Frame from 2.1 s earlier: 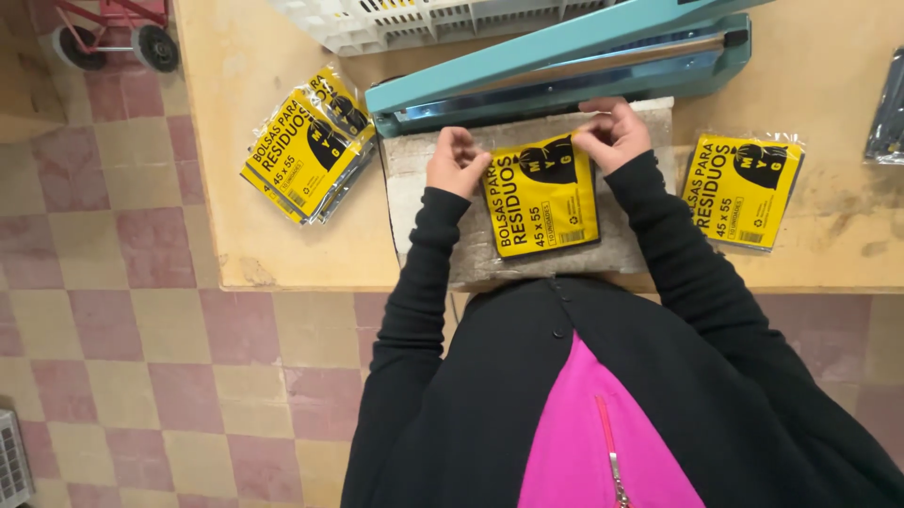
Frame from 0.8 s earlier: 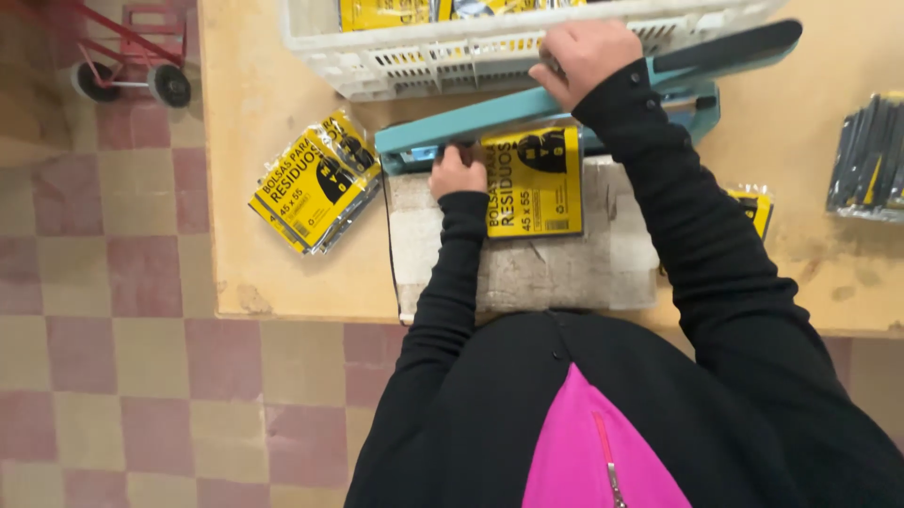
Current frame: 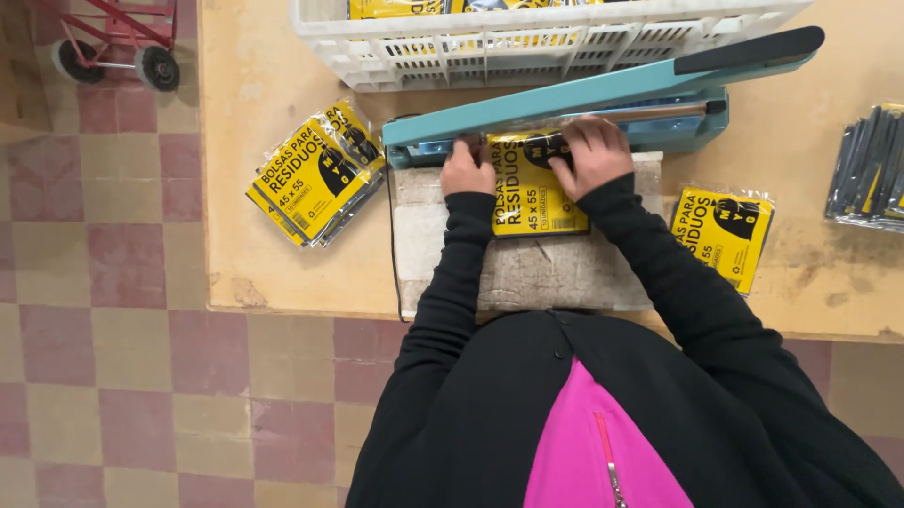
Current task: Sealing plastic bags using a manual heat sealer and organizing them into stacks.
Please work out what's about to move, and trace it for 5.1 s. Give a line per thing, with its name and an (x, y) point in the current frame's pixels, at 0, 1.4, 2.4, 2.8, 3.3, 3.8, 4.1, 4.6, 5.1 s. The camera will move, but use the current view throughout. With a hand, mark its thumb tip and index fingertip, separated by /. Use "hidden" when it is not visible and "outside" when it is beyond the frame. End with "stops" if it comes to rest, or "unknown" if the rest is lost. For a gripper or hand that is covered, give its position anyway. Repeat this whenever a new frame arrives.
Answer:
teal heat sealer: (565, 107) (573, 134) (579, 113) (588, 125) stops
yellow trash bag pack: (540, 181) (544, 178) (544, 178) (563, 185) (695, 215) (768, 244) stops
yellow trash bag pack: (309, 178) (309, 178) (329, 180) (355, 245) (485, 258) (566, 260) (566, 232) (556, 200) (555, 196)
left hand: (484, 148)/(476, 140) (298, 146)/(289, 137) (278, 161)/(275, 159) (296, 252)/(293, 249) (422, 271)/(417, 265) (499, 250)/(499, 246) (504, 216)/(506, 214) (504, 165)/(496, 165) (503, 162)/(495, 164)
right hand: (551, 162)/(564, 127) (563, 101)/(581, 103) (573, 74)/(579, 76) (592, 163)/(612, 149) (727, 211)/(742, 192) (710, 209)/(691, 204) (612, 221)/(601, 198) (600, 145)/(622, 130) (583, 88)/(607, 86)

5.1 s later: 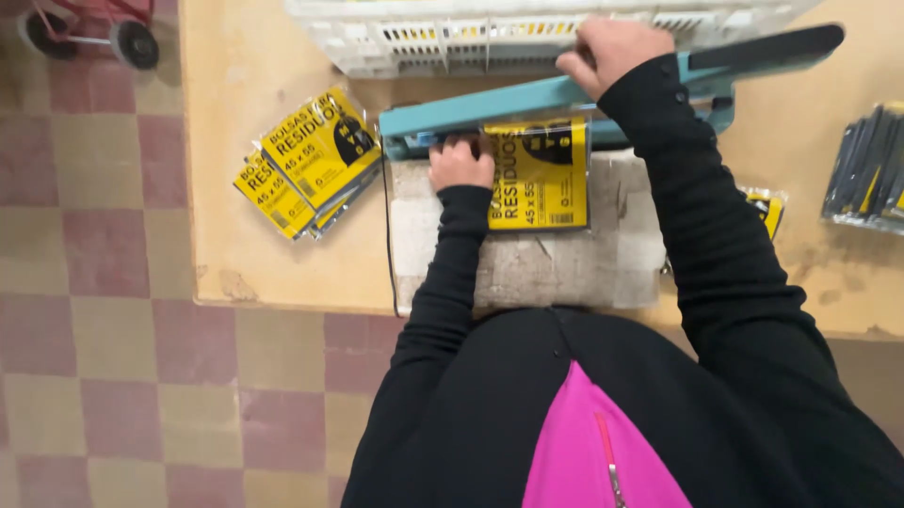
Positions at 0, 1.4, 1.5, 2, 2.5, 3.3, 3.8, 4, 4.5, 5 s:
teal heat sealer: (572, 102) (567, 115) (565, 113) (572, 100) (583, 80) (583, 80) (583, 80) (583, 80) (579, 90) (568, 112)
yellow trash bag pack: (537, 174) (537, 173) (537, 173) (537, 173) (552, 155) (751, 217) stops
yellow trash bag pack: (318, 148) (330, 145) (330, 144) (314, 154) (323, 139) (570, 211) (545, 169) (544, 165) stops
left hand: (483, 137)/(475, 139) (302, 93)/(301, 96) (296, 97)/(295, 98) (269, 110)/(266, 113) (270, 128)/(265, 128) (502, 177)/(500, 173) (486, 130)/(472, 133) (486, 127)/(472, 133) (487, 130)/(478, 138) (433, 130)/(424, 149)
right hand: (567, 57)/(591, 55) (558, 80)/(578, 78) (557, 79)/(576, 75) (595, 63)/(596, 67) (582, 144)/(606, 127) (615, 180)/(608, 158) (589, 102)/(596, 102) (593, 107)/(606, 107) (571, 46)/(597, 47) (573, 65)/(591, 67)

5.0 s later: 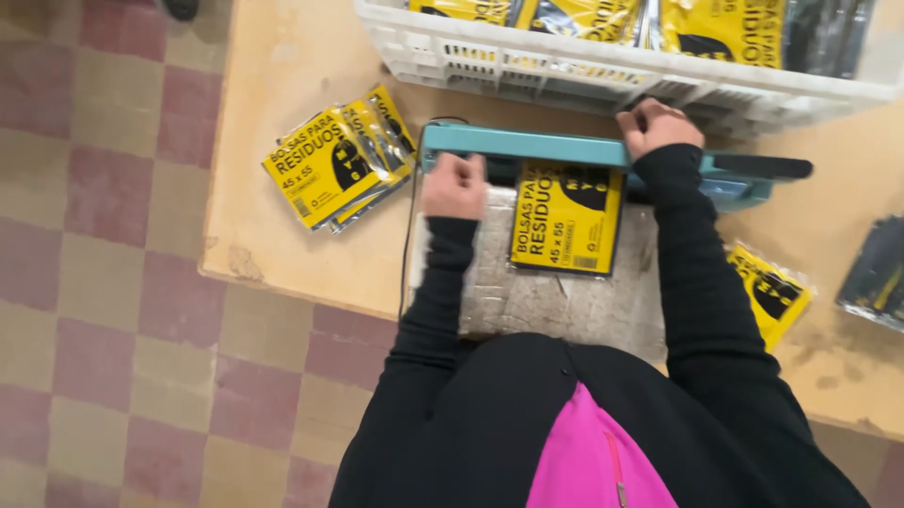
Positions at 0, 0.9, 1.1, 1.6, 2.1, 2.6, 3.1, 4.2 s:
teal heat sealer: (605, 155) (601, 154) (602, 145) (618, 139) (618, 139) (618, 139) (618, 139) (601, 150)
yellow trash bag pack: (568, 217) (568, 217) (568, 217) (568, 217) (660, 230) (766, 287) stops
yellow trash bag pack: (319, 168) (334, 165) (333, 160) (300, 173) (461, 264) (585, 267) (557, 200) (560, 207)
left hand: (472, 152)/(460, 168) (313, 115)/(306, 111) (310, 113)/(306, 112) (253, 173)/(247, 172) (392, 266)/(385, 263) (528, 234)/(524, 230) (515, 164)/(508, 161) (492, 164)/(479, 175)
right hand: (619, 113)/(636, 117) (612, 108)/(628, 111) (613, 96)/(629, 98) (630, 159)/(631, 153) (694, 232)/(738, 206) (687, 261)/(696, 226) (613, 150)/(624, 155) (595, 137)/(620, 127)

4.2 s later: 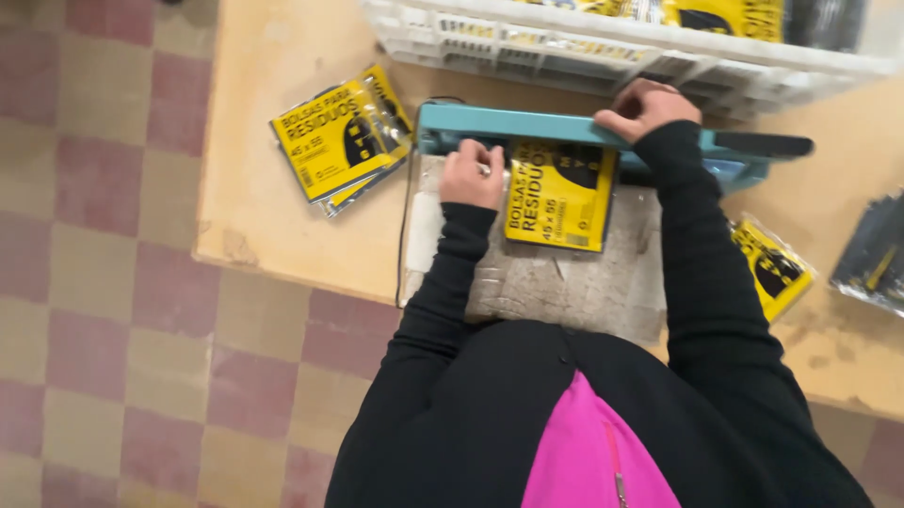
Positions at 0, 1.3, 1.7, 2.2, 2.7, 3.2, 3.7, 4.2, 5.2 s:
teal heat sealer: (600, 137) (607, 134) (620, 128) (620, 128) (620, 128) (620, 128) (620, 128) (592, 137) (592, 130)
yellow trash bag pack: (559, 195) (564, 186) (564, 186) (573, 190) (739, 278) (753, 279) stops
yellow trash bag pack: (333, 138) (330, 154) (316, 184) (447, 239) (533, 254) (554, 199) (558, 191) (557, 191) (558, 181)
yellow trash bag pack: hidden hidden (358, 148) (358, 148) (358, 148) (358, 148) (358, 148) (358, 148) (336, 145)
left hand: (491, 151)/(478, 162) (291, 108)/(288, 107) (258, 189)/(252, 190) (363, 233)/(357, 230) (465, 240)/(461, 233) (504, 161)/(499, 164) (510, 151)/(503, 149) (504, 150)/(495, 152) (315, 87)/(310, 85)
right hand: (594, 124)/(619, 114) (589, 111)/(615, 103) (643, 122)/(643, 127) (611, 181)/(646, 155) (743, 271)/(791, 260) (611, 156)/(615, 156) (613, 123)/(628, 130) (594, 114)/(616, 104) (583, 106)/(605, 97)

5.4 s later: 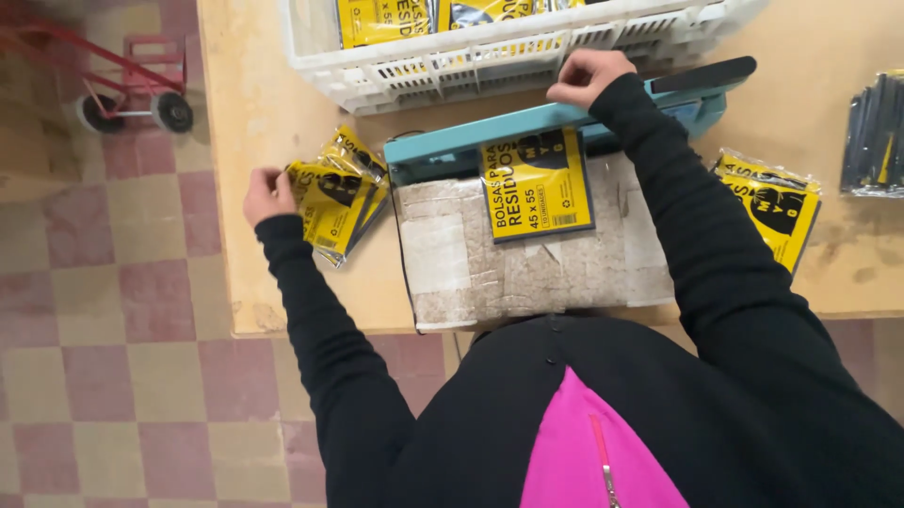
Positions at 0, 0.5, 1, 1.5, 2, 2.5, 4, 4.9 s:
teal heat sealer: (565, 119) (582, 122) (582, 122) (582, 122) (582, 122) (573, 135) (581, 124) (581, 124)
yellow trash bag pack: (538, 182) (551, 188) (743, 231) (769, 234) (769, 234) (769, 234) (769, 234) hidden
yellow trash bag pack: (331, 206) (359, 245) (552, 275) (551, 217) (547, 197) (547, 198) (772, 234) (772, 234)
yellow trash bag pack: hidden hidden (342, 211) (342, 211) (342, 211) (342, 211) (308, 214) (584, 254)
left hand: (284, 173)/(279, 174) (300, 256)/(296, 256) (474, 278)/(466, 273) (493, 191)/(487, 194) (492, 172)/(480, 173) (494, 175)/(483, 181) (278, 227)/(274, 224) (507, 240)/(507, 235)
right hand: (553, 91)/(565, 82) (571, 168)/(596, 153) (771, 218)/(805, 202) (598, 162)/(597, 162) (581, 142)/(597, 147) (549, 118)/(570, 103) (576, 128)/(581, 127) (683, 230)/(701, 186)

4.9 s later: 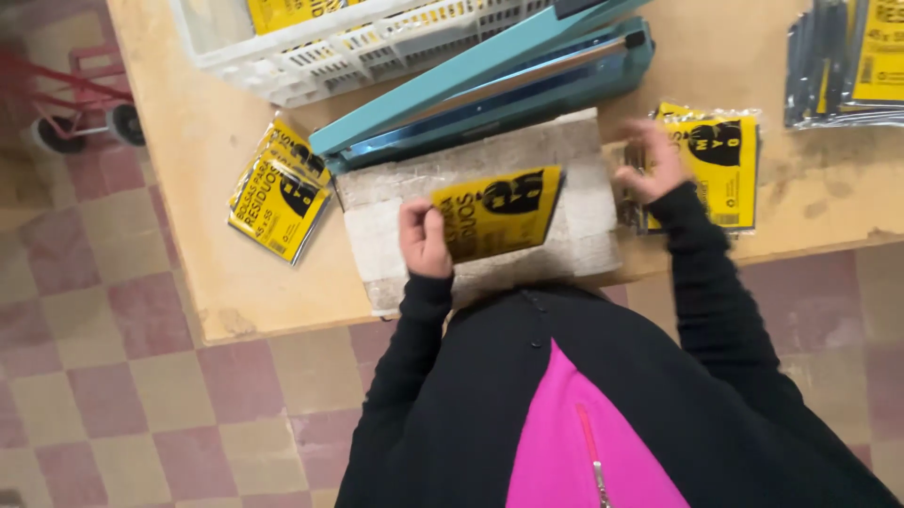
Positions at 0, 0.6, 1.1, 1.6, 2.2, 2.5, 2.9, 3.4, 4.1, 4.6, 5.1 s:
teal heat sealer: (487, 87) (487, 87) (488, 86) (512, 98) (507, 93) (497, 75) (492, 43) stops
yellow trash bag pack: (496, 214) (470, 163) (462, 164) (431, 162) (431, 162) (431, 162) (447, 141) (676, 116) (700, 96) stops
yellow trash bag pack: (278, 206) (278, 206) (278, 206) (278, 206) (298, 213) (287, 204) (290, 200) (285, 193) (467, 151) (472, 126) (470, 122)
left hand: (433, 212)/(432, 207) (420, 143)/(408, 146) (425, 145)/(412, 152) (337, 162)/(334, 177) (264, 183)/(256, 184) (235, 177)/(230, 180) (265, 184)/(244, 176) (237, 177)/(228, 179) (406, 132)/(406, 137) (410, 103)/(400, 113) (412, 109)/(401, 114)
right hand: (613, 174)/(628, 125) (503, 92)/(518, 91) (439, 72)/(462, 54) (462, 89)/(481, 71) (452, 85)/(471, 65) (440, 48)/(452, 38) (477, 123)/(494, 89) (718, 105)/(729, 82) (494, 82)/(491, 80) (509, 50)/(525, 37) (442, 9)/outside

